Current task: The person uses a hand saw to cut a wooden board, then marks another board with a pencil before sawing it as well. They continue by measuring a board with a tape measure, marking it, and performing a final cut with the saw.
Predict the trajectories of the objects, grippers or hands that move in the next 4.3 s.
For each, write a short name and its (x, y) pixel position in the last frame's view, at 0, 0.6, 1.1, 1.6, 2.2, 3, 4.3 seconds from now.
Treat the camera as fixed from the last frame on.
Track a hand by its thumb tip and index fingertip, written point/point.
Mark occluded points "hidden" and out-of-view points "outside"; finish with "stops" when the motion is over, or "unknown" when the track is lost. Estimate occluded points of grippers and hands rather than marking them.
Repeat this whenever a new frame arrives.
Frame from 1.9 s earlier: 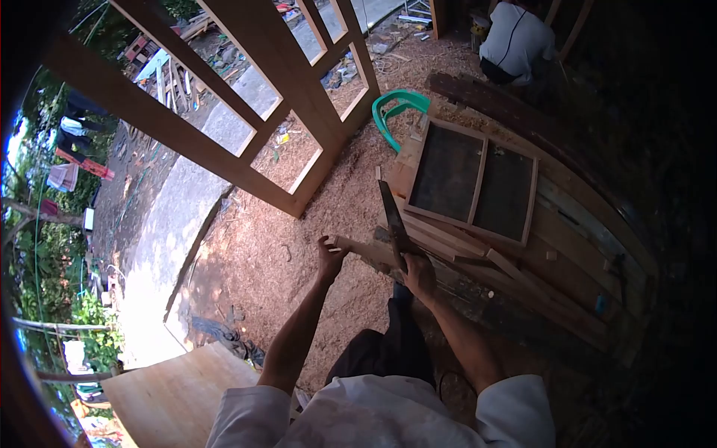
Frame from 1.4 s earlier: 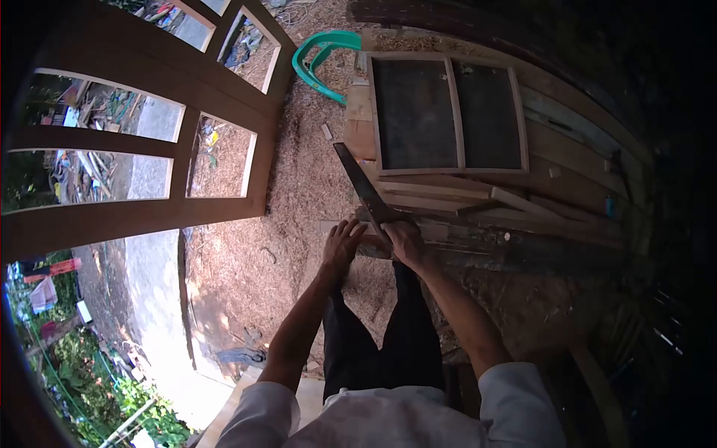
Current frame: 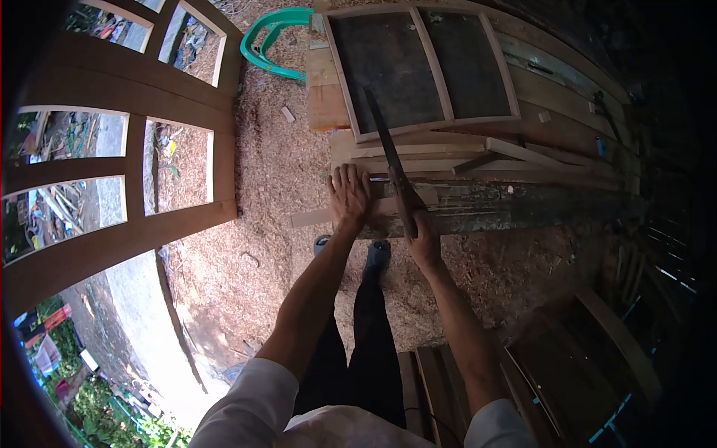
pale flat wooden strip: (364, 211) (371, 200) (361, 205) (346, 217) (359, 215) (374, 201) (363, 219)
left hand: (365, 174)/(355, 168) (369, 177)/(361, 172) (344, 179)/(341, 174) (314, 195)/(307, 196) (324, 196)/(317, 194) (362, 176)/(359, 174) (324, 193)/(319, 205)
right hand: (406, 227)/(410, 211) (397, 218)/(401, 206) (387, 212)/(390, 201) (374, 221)/(378, 212) (385, 224)/(384, 211) (397, 224)/(397, 213) (400, 220)/(397, 206)

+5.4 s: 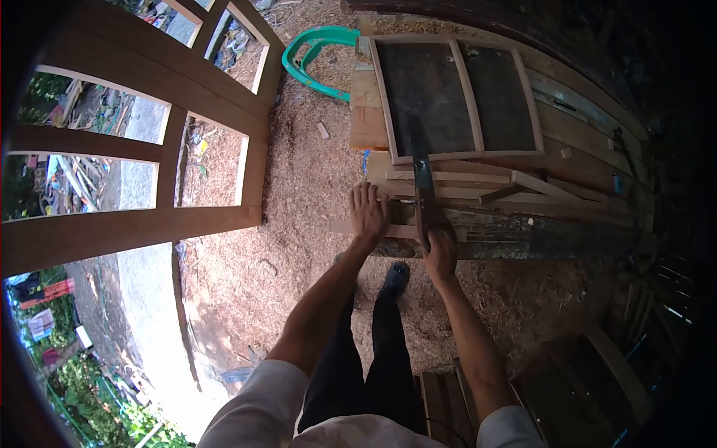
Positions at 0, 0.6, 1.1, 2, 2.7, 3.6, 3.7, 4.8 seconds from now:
hand saw with wooden handle: (423, 179) (421, 179) (421, 178) (352, 269) (329, 247) (327, 250) (329, 256) (330, 230)
pale flat wooden strip: (400, 231) (403, 221) (399, 228) (380, 248) (351, 245) (357, 244) stops
left hand: (385, 195)/(378, 189) (392, 192)/(386, 197) (388, 200)/(385, 196) (306, 246)/(309, 243) (327, 224)/(327, 224) stops
right hand: (421, 240)/(428, 232) (425, 246)/(426, 228) (428, 242)/(434, 232) (338, 324)/(335, 331) (322, 295)/(319, 307) (317, 291)/(315, 300) (318, 299)/(315, 309) (321, 280)/(319, 295)

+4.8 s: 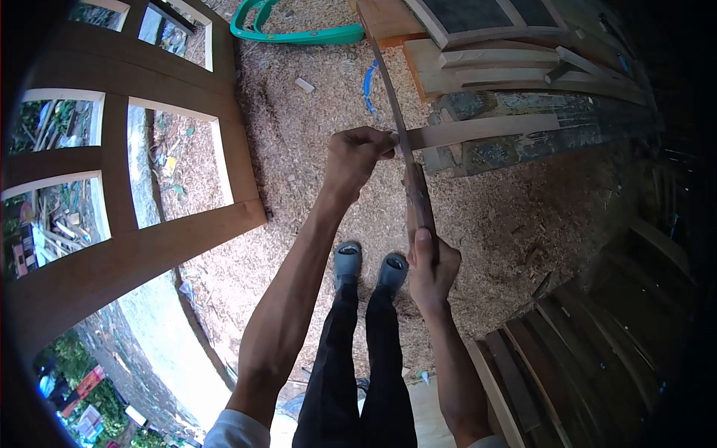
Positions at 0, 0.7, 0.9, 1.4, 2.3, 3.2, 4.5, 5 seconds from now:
hand saw with wooden handle: (406, 146) (411, 167) (417, 196) (424, 212) (419, 186) (404, 148) (411, 175) (420, 217)
right hand: (424, 238)/(421, 268) (428, 250)/(423, 282) (433, 284)/(430, 313) (440, 295)/(438, 321) (440, 271)/(436, 303) (423, 237)/(422, 265) (426, 255)/(424, 283) (427, 288)/(420, 302)

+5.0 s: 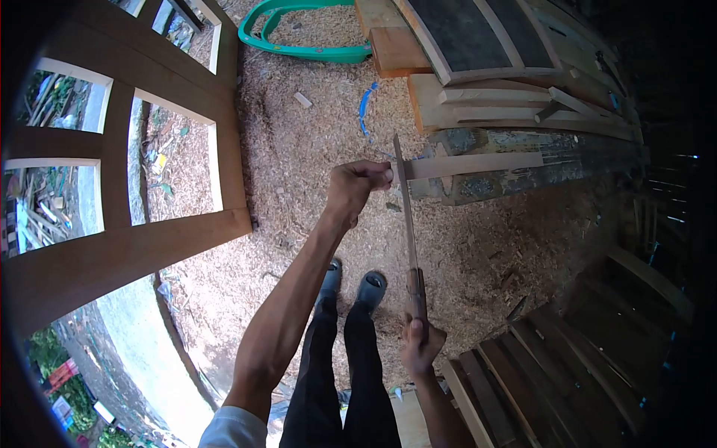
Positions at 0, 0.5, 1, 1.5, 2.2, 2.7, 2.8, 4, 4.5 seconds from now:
hand saw with wooden handle: (410, 241) (405, 207) (489, 198) (602, 220) (667, 136) (644, 63) (656, 91) (548, 123) (545, 124)
pale flat wooden strip: (468, 164) (469, 163) (485, 162) (466, 163) (604, 85) (578, 58) (597, 68) (491, 161) (491, 158)
left hand: (388, 172)/(387, 164) (389, 175)/(387, 168) (408, 176)/(396, 168) (396, 173)/(393, 172) outside (623, 100)/(613, 58) (632, 123)/(633, 77) (513, 139)/(505, 115) (505, 129)/(487, 113)
right hand: (414, 304)/(405, 317) (410, 283)/(405, 299) (503, 290)/(480, 317) (595, 306)/(578, 325) (672, 170)/(659, 191) (643, 70)/(632, 80) (654, 97)/(643, 103) (534, 165)/(542, 168) (533, 164)/(543, 172)

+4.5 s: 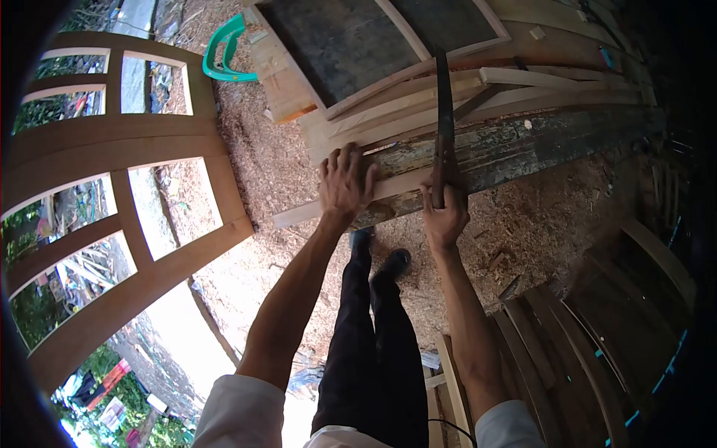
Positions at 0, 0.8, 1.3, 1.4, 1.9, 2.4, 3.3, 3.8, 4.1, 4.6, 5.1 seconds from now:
hand saw with wooden handle: (445, 132) (442, 128) (442, 123) (442, 123) (458, 186) (453, 217) (453, 225) (451, 206) (454, 213) (452, 208) (457, 237)
left hand: (373, 161)/(359, 145) (348, 148)/(344, 161) (349, 148)/(346, 156) (348, 149)/(346, 156) (418, 142)/(408, 136) (416, 147)/(405, 145) (421, 155)/(407, 143) (415, 155)/(404, 145) (414, 151)/(403, 142) stops
right hand: (425, 184)/(438, 191) (423, 186)/(438, 193) (421, 188)/(435, 196) (425, 183)/(440, 191) (475, 251)/(465, 261) (458, 272)/(454, 275) (455, 276)/(451, 285) (452, 263)/(448, 268) (460, 267)/(455, 276) (456, 260)/(452, 270) (462, 285)/(458, 296)

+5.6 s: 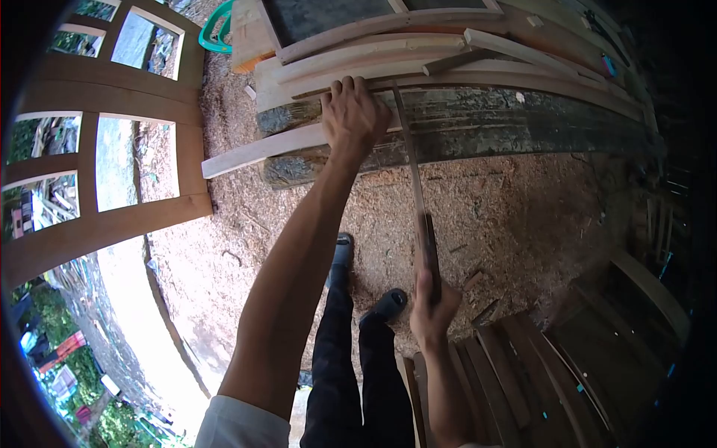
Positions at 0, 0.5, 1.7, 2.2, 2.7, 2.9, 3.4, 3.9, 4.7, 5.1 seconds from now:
hand saw with wooden handle: (418, 196) (409, 144) (408, 163) (456, 186) (511, 124) (526, 81) (512, 70) (525, 60) stops
short dark wooden stick: (455, 62) (455, 62) (455, 62) (455, 62) (455, 62) (455, 62) (455, 62) (479, 57) (633, 156) (677, 221)
left hand: (373, 95)/(361, 90) (374, 98)/(361, 91) (375, 108)/(362, 89) (393, 138)/(386, 117) (495, 218)/(483, 198) (532, 158)/(515, 142) (495, 94)/(487, 76) (465, 54)/(470, 47) (638, 94)/(637, 109) (687, 201)/(680, 205)
right hand: (419, 269)/(412, 290) (414, 194)/(411, 228) (401, 234)/(396, 251) (452, 265)/(442, 289) (539, 206)/(522, 225) (560, 147)/(551, 159) (540, 110)/(541, 115) (465, 64)/(462, 70) (649, 219)/(642, 206) (683, 244)/(683, 237)

